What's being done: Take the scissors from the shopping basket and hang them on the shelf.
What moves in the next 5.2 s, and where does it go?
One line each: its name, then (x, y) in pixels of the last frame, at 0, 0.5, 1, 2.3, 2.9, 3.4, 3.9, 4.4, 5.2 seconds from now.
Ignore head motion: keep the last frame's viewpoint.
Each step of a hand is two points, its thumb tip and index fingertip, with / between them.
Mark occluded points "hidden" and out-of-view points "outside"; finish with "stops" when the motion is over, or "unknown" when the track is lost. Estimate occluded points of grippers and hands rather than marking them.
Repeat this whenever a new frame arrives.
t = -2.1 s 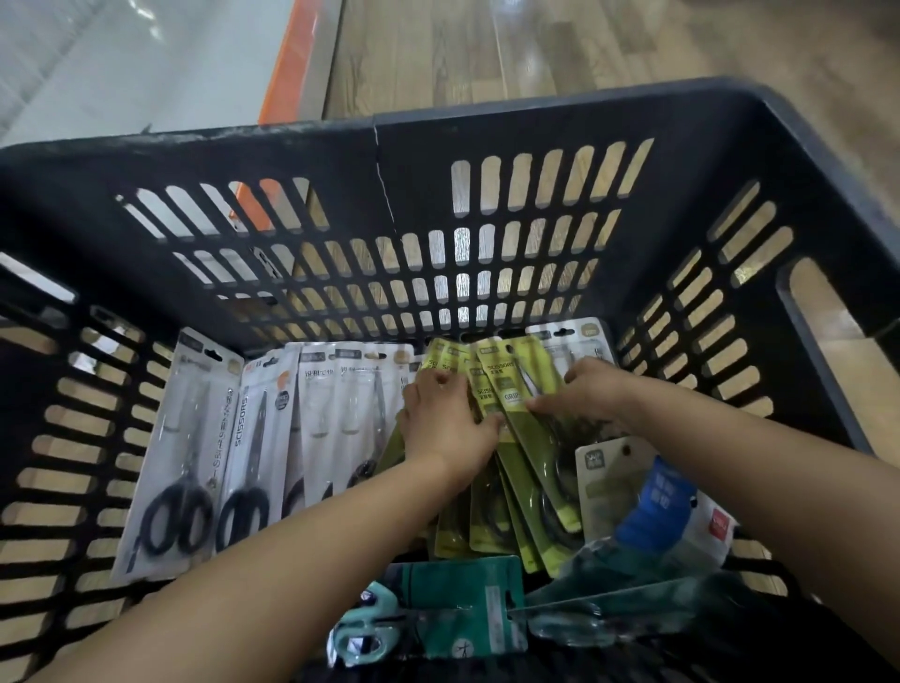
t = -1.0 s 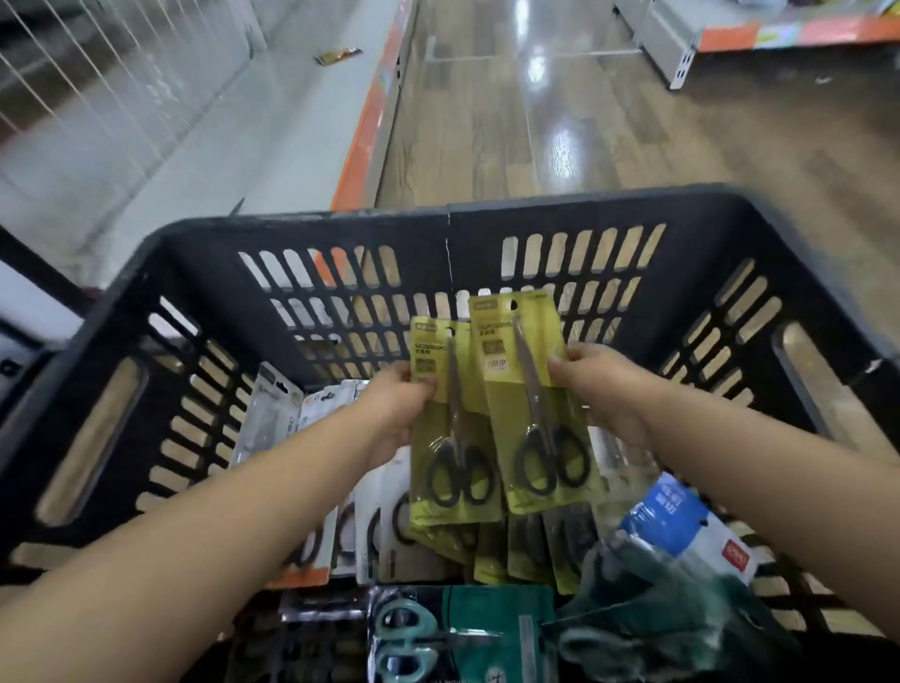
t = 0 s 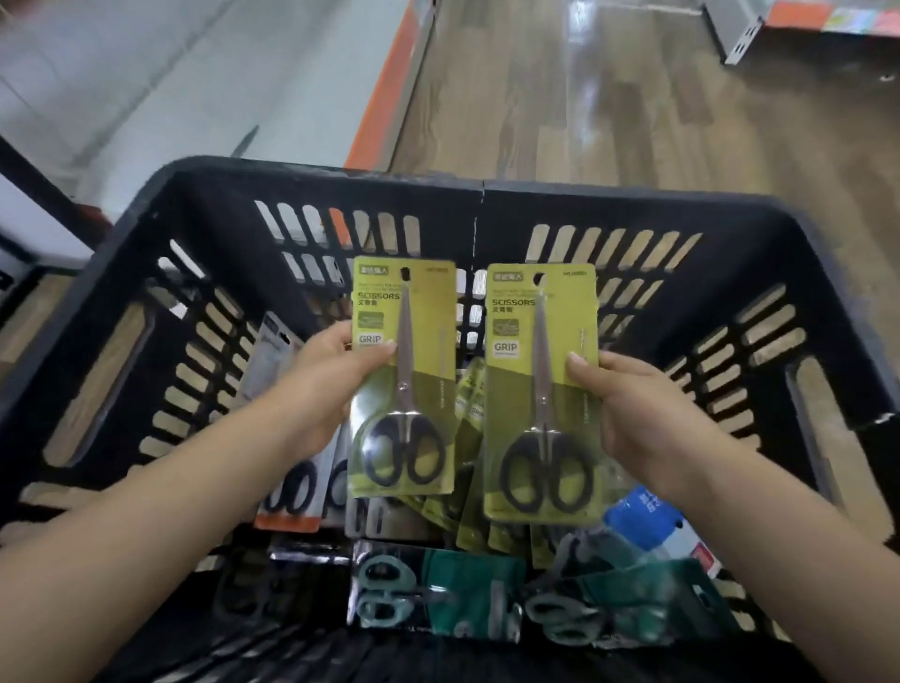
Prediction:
yellow-green pack of black scissors: (541, 394) outside hidden hidden hidden hidden hidden hidden hidden
yellow-green pack of black scissors: (404, 376) (326, 132) hidden hidden hidden hidden hidden hidden hidden
left hand: (396, 348)/(403, 336) (287, 11)/(311, 9) unknown
right hand: (564, 359)/(537, 362) (642, 7)/(579, 78) unknown

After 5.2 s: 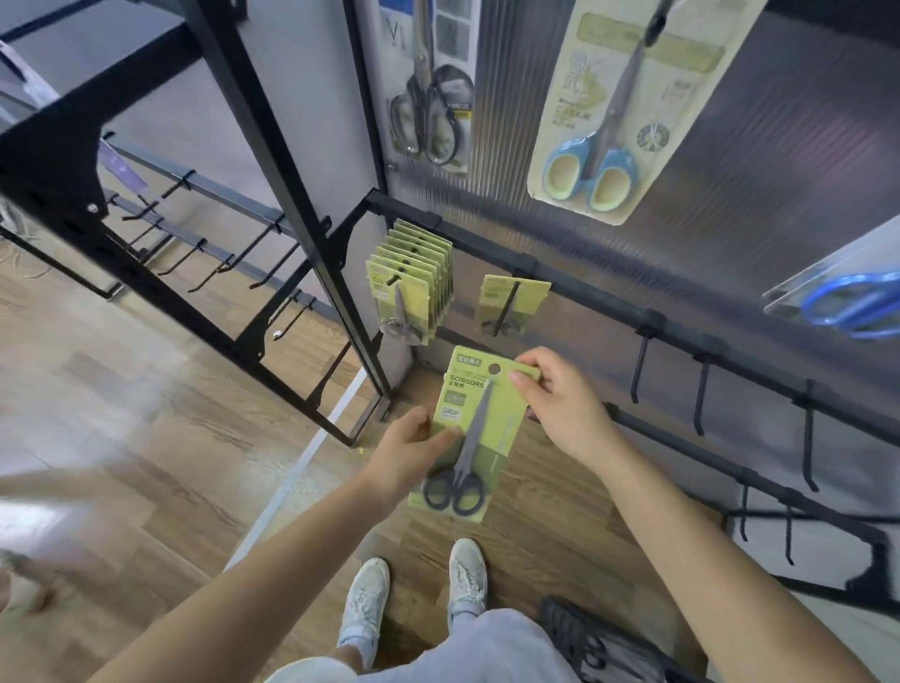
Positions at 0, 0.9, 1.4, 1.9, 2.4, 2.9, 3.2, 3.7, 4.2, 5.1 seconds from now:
yellow-green pack of black scissors: (474, 432) (475, 389) (489, 368) (502, 333) (505, 308) (505, 308) (505, 308) hidden hidden hidden
left hand: (455, 427)/(453, 430) (443, 390)/(442, 404) (459, 369)/(459, 387) (471, 326)/(472, 338) (483, 372)/(476, 376) (730, 519)/(714, 519) outside outside outside outside
right hand: (506, 371)/(504, 375) (514, 333)/(507, 338) (521, 324)/(520, 316) (526, 332)/(537, 286) (560, 392)/(575, 360) outside outside outside outside outside

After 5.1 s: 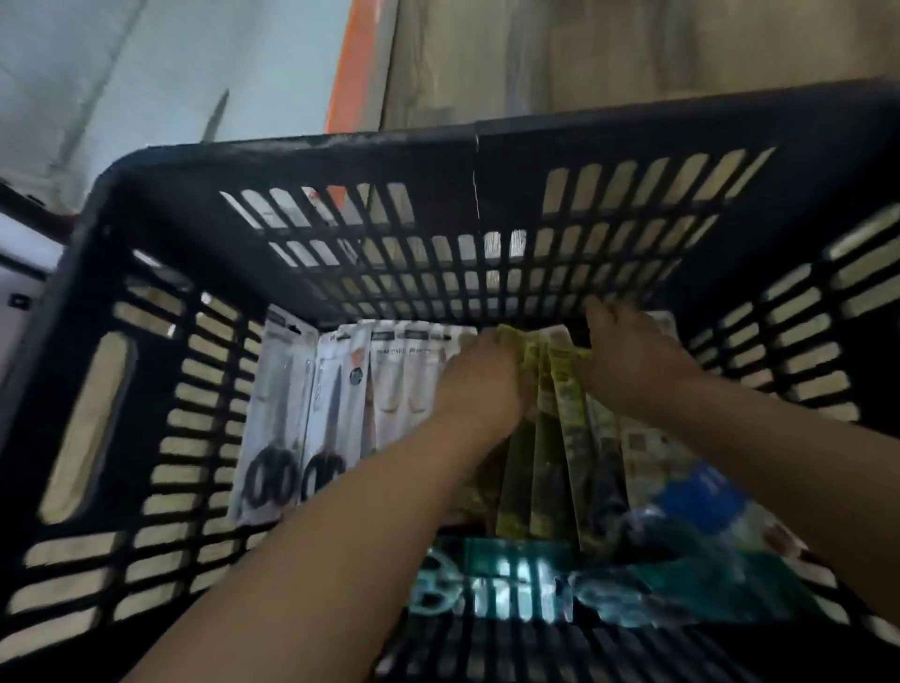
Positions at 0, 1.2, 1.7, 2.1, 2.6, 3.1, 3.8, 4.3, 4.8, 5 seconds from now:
yellow-green pack of black scissors: (588, 444) (585, 452) (572, 447) (576, 438) (609, 339) (617, 206) (539, 312) hidden hidden hidden
yellow-green pack of black scissors: (551, 448) (544, 452) (522, 445) (502, 442) (447, 401) (360, 197) (426, 293) hidden hidden hidden
left hand: (531, 365)/(515, 345) (564, 437)/(543, 413) (518, 444)/(510, 411) (505, 420)/(508, 379) (427, 395)/(456, 357) (351, 190)/(376, 156) (414, 277)/(422, 274) outside unknown
right hand: (573, 347)/(586, 298) (539, 421)/(587, 364) (529, 431)/(577, 382) (571, 376)/(575, 373) (626, 242)/(601, 254) (664, 59)/(592, 85) (558, 246)/(541, 254) outside unknown

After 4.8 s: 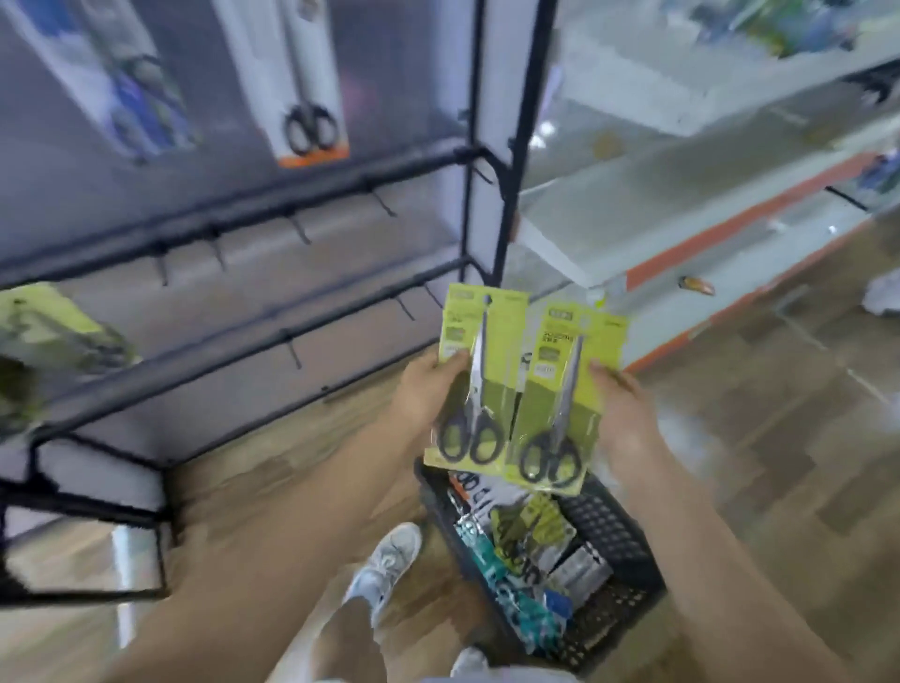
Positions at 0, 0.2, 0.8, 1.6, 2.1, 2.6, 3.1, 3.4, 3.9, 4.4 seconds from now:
yellow-green pack of black scissors: (565, 399) (495, 431) (129, 506) (45, 383) (58, 356) (49, 329) outside outside outside hidden
yellow-green pack of black scissors: (477, 377) (364, 436) outside outside outside outside (5, 401) (35, 386) (47, 377) (49, 352)
left hand: (467, 352)/(475, 371) (348, 408)/(360, 430) outside outside outside outside outside/(14, 401) (34, 424)/(36, 434) (41, 411)/(57, 424) (42, 376)/(62, 392)
right hand: (592, 355)/(595, 355) (516, 383)/(513, 377) (124, 432)/(196, 420) (35, 345)/(67, 355) (51, 327)/(81, 338) (70, 320)/(94, 320) outside (17, 323)/(18, 328) (27, 320)/(35, 324) (63, 333)/(41, 311)

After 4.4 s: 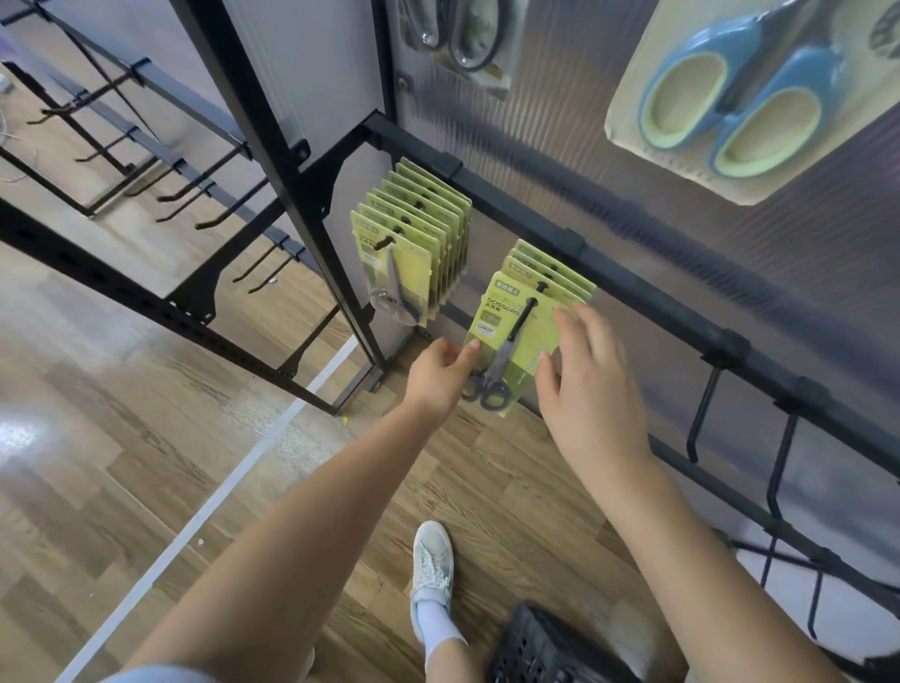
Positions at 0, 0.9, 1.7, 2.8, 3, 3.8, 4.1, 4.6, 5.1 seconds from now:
yellow-green pack of black scissors: (509, 342) (528, 315) stops
left hand: (476, 336)/(466, 353) (539, 352)/(543, 300) unknown
right hand: (545, 361)/(557, 315) (695, 474)/(786, 386) unknown

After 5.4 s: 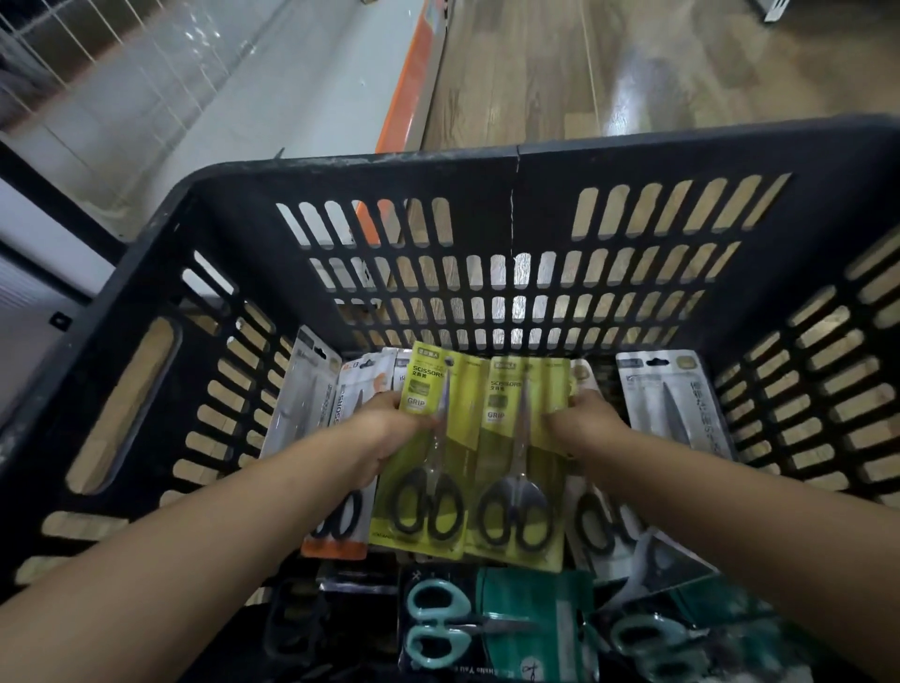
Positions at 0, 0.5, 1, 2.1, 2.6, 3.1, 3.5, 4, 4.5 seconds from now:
yellow-green pack of black scissors: (519, 462) (562, 362) (635, 242) outside hidden hidden hidden hidden hidden
yellow-green pack of black scissors: (433, 451) (439, 379) (395, 252) outside hidden hidden hidden hidden hidden
left hand: (438, 420)/(436, 410) (432, 346)/(447, 338) (368, 219)/(391, 207) outside unknown
right hand: (542, 416)/(554, 405) (583, 291)/(564, 317) (679, 142)/(628, 174) outside unknown

